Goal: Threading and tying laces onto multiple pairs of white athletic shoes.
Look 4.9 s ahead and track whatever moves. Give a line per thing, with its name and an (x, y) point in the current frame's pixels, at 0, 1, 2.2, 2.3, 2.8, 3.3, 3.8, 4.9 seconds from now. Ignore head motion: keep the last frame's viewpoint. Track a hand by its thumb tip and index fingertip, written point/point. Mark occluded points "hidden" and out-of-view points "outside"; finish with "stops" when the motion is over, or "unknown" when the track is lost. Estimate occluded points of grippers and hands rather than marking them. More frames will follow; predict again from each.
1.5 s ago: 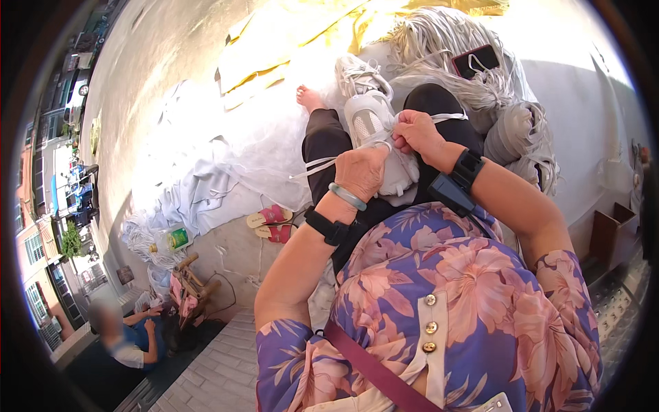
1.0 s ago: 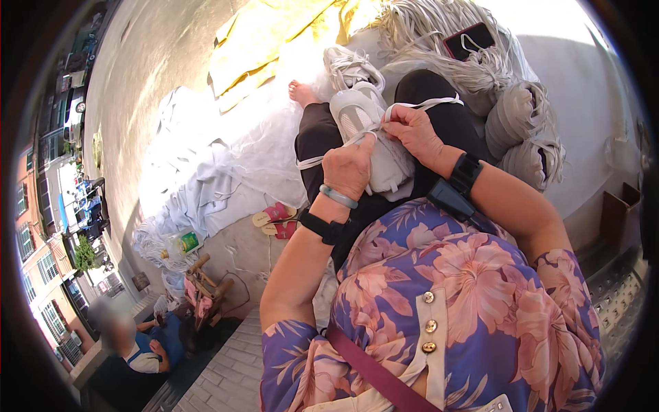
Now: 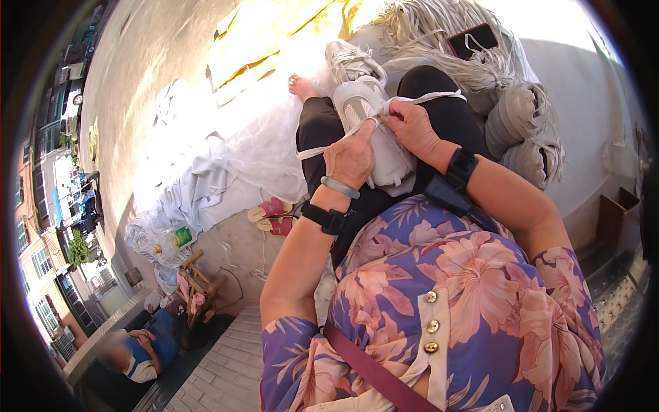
white athletic shoe: (377, 134) (373, 133) (370, 136) (371, 136) (374, 135) (378, 127) (379, 118) (384, 109)
white shoelace: (376, 118) (360, 132) (356, 122) (357, 122) (358, 118) (347, 122) (334, 117) (330, 114)
left hand: (365, 139)/(372, 124) (252, 157)/(261, 155) (350, 129)/(352, 141) (350, 129)/(350, 141) (361, 127)/(350, 129) (390, 141)/(369, 126) (385, 139)/(370, 117) (396, 120)/(384, 106)
right hand: (387, 119)/(390, 119) (382, 115)/(390, 113) (389, 136)/(369, 129) (388, 136)/(368, 128) (387, 130)/(368, 123) (396, 119)/(382, 112) (385, 113)/(379, 102) (386, 123)/(378, 99)

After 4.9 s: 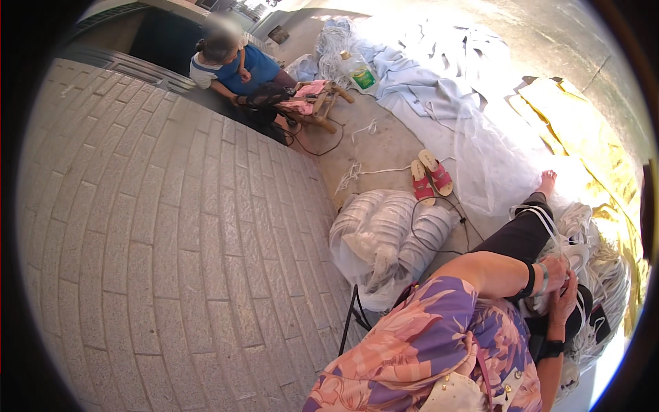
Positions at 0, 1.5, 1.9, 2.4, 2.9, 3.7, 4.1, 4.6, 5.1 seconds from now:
white athletic shoe: (561, 273) (582, 257) (583, 253) (554, 268) (572, 246) (558, 266) (553, 274) stops
white shoelace: (552, 229) (553, 216) (551, 214) (558, 252) (580, 288) (561, 253) stops
left hand: (553, 283)/(560, 271) (572, 278)/(574, 273) (575, 273)/(574, 270) (552, 264)/(551, 255) (550, 249)/(553, 238) (545, 261)/(551, 254) (547, 265)/(557, 254) (549, 263)/(554, 260) (553, 261)/(557, 261)
right hand: (556, 279)/(570, 268) (574, 268)/(580, 268) (574, 268)/(580, 265) (556, 264)/(562, 269) (556, 257)/(559, 253) (554, 267)/(563, 265) stops

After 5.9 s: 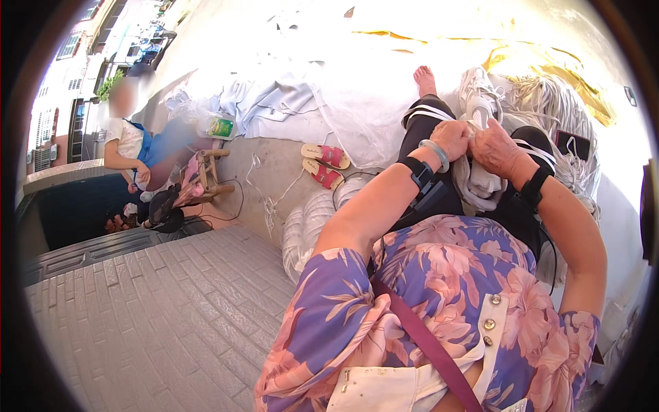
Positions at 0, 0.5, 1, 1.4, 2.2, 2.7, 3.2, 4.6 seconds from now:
white athletic shoe: (478, 152) (482, 158) (482, 154) (482, 153) (480, 152) (479, 154) (472, 151) (490, 135)
white shoelace: (465, 126) (460, 124) (480, 142) (486, 144) (488, 139) (487, 143) (479, 140) (533, 154)
left hand: (465, 138)/(462, 138) (474, 159)/(462, 157) (473, 160)/(460, 154) (476, 145)/(475, 131) (475, 129)/(477, 117) (479, 134)/(473, 125) (458, 157)/(448, 149) (499, 147)/(475, 102)
right hand: (478, 150)/(481, 150) (474, 122)/(478, 128) (555, 277)/(555, 285) (537, 228)/(546, 227) (498, 192)/(499, 190) (533, 283)/(534, 280) (503, 172)/(506, 168) (504, 147)/(511, 139)

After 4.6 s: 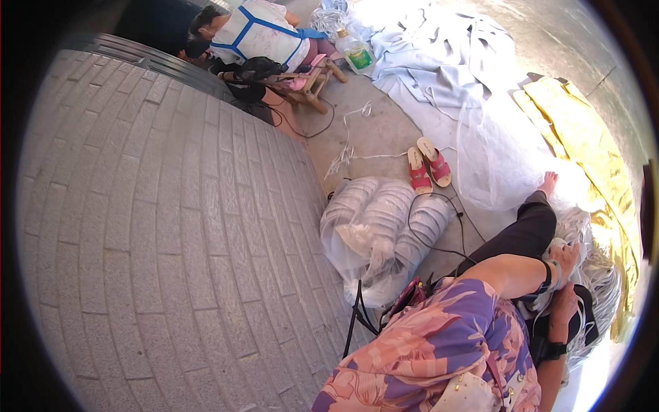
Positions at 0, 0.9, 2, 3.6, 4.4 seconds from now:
white athletic shoe: (561, 270) (562, 273) (557, 279) (568, 287) (570, 291)
white shoelace: (573, 309) (578, 307) (540, 310) (577, 286) (568, 295)
left hand: (560, 283)/(573, 240) (558, 285)/(576, 244) (562, 290)/(566, 283) (600, 237)/(593, 241) (574, 291)/(573, 277)
right hand: (561, 285)/(568, 285) (562, 286)/(566, 287) (566, 291)/(565, 292) (576, 294)/(565, 298) (575, 293)/(570, 284)

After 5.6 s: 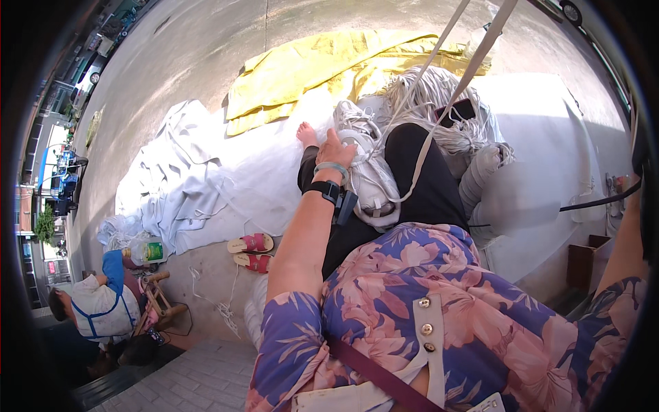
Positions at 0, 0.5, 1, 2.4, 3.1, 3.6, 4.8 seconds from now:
white shoelace: hidden hidden (407, 182) (376, 168) (382, 178) (380, 178) (369, 173)
left hand: (355, 146)/(333, 132) (362, 137)/(342, 125) (401, 196)/(397, 205) (402, 199)/(395, 208) (417, 217)/(398, 225) (437, 236)/(436, 227) (278, 219)/(276, 214)

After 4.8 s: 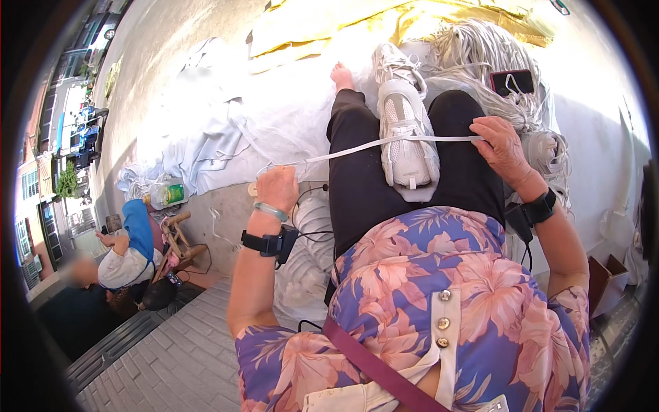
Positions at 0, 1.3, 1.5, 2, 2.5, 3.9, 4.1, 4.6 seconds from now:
white shoelace: (404, 138) (399, 131) (394, 136) (405, 130) (401, 132) (408, 128) (407, 129) (391, 134)
left hand: (296, 178)/(294, 172) (153, 172)/(156, 173) (122, 174)/(124, 171) (294, 180)/(295, 190) (390, 138)/(390, 149) (421, 162)/(416, 145) (419, 167)/(419, 153) (336, 133)/(342, 140)
right hand: (479, 143)/(475, 131) (553, 127)/(555, 125) (556, 130)/(559, 129) (526, 137)/(528, 145) (441, 144)/(443, 147) (422, 130)/(424, 131) (420, 132)/(422, 131) (418, 151)/(408, 144)

